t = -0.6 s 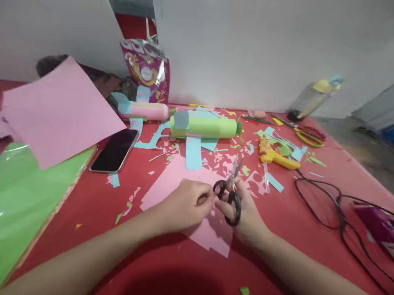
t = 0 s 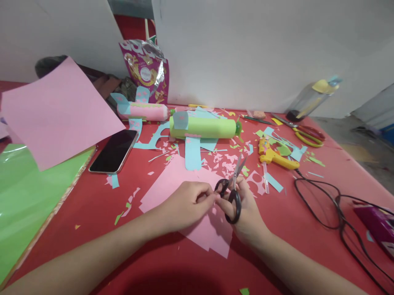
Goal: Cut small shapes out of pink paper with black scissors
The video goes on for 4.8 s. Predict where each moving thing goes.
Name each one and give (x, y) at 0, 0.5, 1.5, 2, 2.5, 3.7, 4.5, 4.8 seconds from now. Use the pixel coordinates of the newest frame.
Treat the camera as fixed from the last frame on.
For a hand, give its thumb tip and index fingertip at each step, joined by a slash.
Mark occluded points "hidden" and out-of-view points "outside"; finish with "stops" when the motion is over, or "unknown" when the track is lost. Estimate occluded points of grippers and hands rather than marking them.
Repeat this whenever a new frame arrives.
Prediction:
black-handled scissors: (231, 188) (233, 187) (235, 186) (235, 186) (230, 187) (218, 196) (214, 201) (214, 201)
small pink paper cutout: (215, 195) (215, 194) (216, 195) (215, 195) (215, 194) (197, 164) (204, 176) (204, 176)
left hand: (214, 196)/(207, 208) (214, 196)/(210, 209) (212, 194)/(210, 207) (212, 193)/(209, 206) (212, 196)/(209, 208) (196, 163)/(191, 176) (202, 177)/(197, 190) (203, 178)/(198, 190)
right hand: (214, 197)/(228, 189) (217, 193)/(232, 188) (217, 193)/(233, 189) (217, 193)/(232, 187) (215, 196)/(229, 189) (210, 214)/(218, 197) (212, 220)/(214, 205) (215, 220)/(215, 205)

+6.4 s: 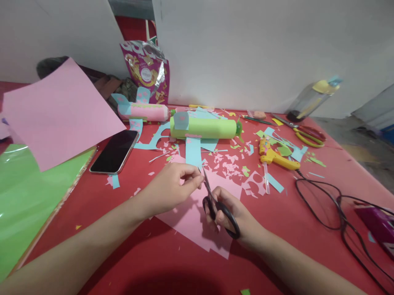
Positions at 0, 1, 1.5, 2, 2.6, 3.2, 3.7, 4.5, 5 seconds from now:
small pink paper cutout: (204, 177) (208, 180) (207, 183) (208, 184) (208, 183) (208, 185) (208, 187) stops
left hand: (204, 177)/(198, 190) (207, 179)/(205, 193) (208, 181)/(207, 197) (209, 182)/(207, 197) (208, 183)/(207, 198) (209, 184)/(207, 200) (208, 186)/(204, 206) stops
right hand: (219, 214)/(217, 207) (221, 210)/(216, 204) (217, 209)/(215, 205) (223, 212)/(212, 206) (223, 208)/(212, 206) (216, 211)/(212, 208) (213, 212)/(211, 210) stops

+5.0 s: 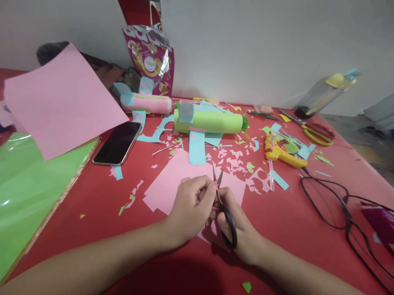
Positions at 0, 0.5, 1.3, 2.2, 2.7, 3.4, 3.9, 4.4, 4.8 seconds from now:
black-handled scissors: (221, 205) (220, 204) (220, 200) (218, 180) stops
yellow hot glue gun: (280, 153) (280, 153) (280, 153) (280, 153) (280, 153) (280, 153) (276, 150) (259, 142) (240, 134)
small pink paper cutout: (216, 184) (216, 184) (215, 185) (216, 183) (220, 186) (220, 182) (197, 160) (194, 155) (194, 155)
left hand: (214, 184)/(209, 204) (214, 184)/(209, 204) (213, 183)/(209, 201) (216, 181)/(217, 193) (218, 185)/(217, 200) (218, 182)/(220, 192) (197, 158)/(197, 167) (193, 154)/(194, 162) (193, 155)/(194, 160)
right hand: (218, 210)/(214, 206) (211, 211)/(214, 207) (213, 206)/(217, 203) (225, 185)/(221, 181) (223, 187)/(223, 193) (230, 176)/(229, 181) (291, 159)/(281, 149) unknown

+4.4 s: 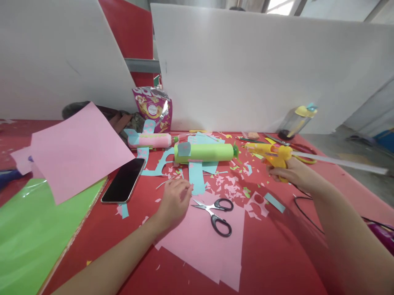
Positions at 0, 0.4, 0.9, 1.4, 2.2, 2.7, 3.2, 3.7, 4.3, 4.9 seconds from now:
yellow hot glue gun: (248, 169) (229, 166) (218, 166) (218, 166) (219, 167) (217, 186) (210, 200) stops
small pink paper cutout: (192, 187) (192, 186) (191, 186) (191, 186) (191, 185) (183, 181) (192, 185) (192, 185) (192, 185) (206, 165)
left hand: (191, 187)/(193, 193) (192, 187)/(193, 191) (192, 187)/(193, 193) (191, 187)/(193, 194) (191, 187)/(192, 193) (185, 180)/(188, 188) (190, 188)/(194, 192) (190, 189)/(194, 192) (190, 189)/(194, 191) (188, 185)/(191, 188)

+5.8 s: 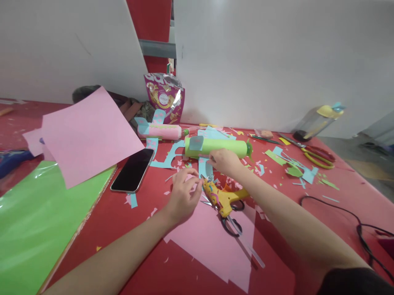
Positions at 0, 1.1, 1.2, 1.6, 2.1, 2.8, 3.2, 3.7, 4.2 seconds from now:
yellow hot glue gun: (222, 199) (222, 199) (222, 199) (221, 198) (225, 191) (231, 172) (229, 170) stops
right hand: (210, 160)/(211, 161) (218, 163)/(207, 160) (217, 163)/(206, 160) (233, 194)/(225, 189) (239, 194)/(227, 184) (230, 178)/(234, 181) (227, 178)/(233, 181) unknown

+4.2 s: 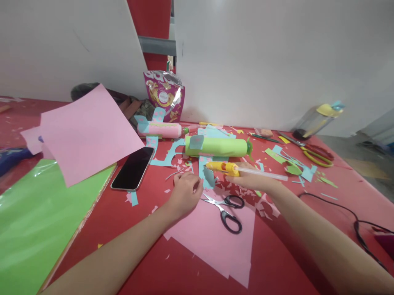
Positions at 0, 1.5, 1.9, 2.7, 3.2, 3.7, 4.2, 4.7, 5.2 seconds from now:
yellow hot glue gun: (228, 169) (229, 197) (229, 197) (229, 197) (229, 197) (229, 197) (229, 197) (228, 196) (288, 159)
small pink paper cutout: (202, 180) (207, 168) (204, 159) (206, 157) (205, 161) stops
left hand: (200, 181)/(201, 189) (200, 178)/(202, 183) (197, 179)/(202, 179) (198, 180)/(202, 179) (202, 182)/(205, 181) (202, 183)/(205, 182) (190, 183)/(202, 181) stops
right hand: (228, 176)/(231, 179) (207, 168)/(208, 169) (206, 161)/(206, 162) (211, 156)/(207, 160) (214, 160)/(205, 164) (215, 161)/(206, 164) (243, 184)/(235, 187) (251, 195)/(238, 192) (286, 176)/(298, 170)

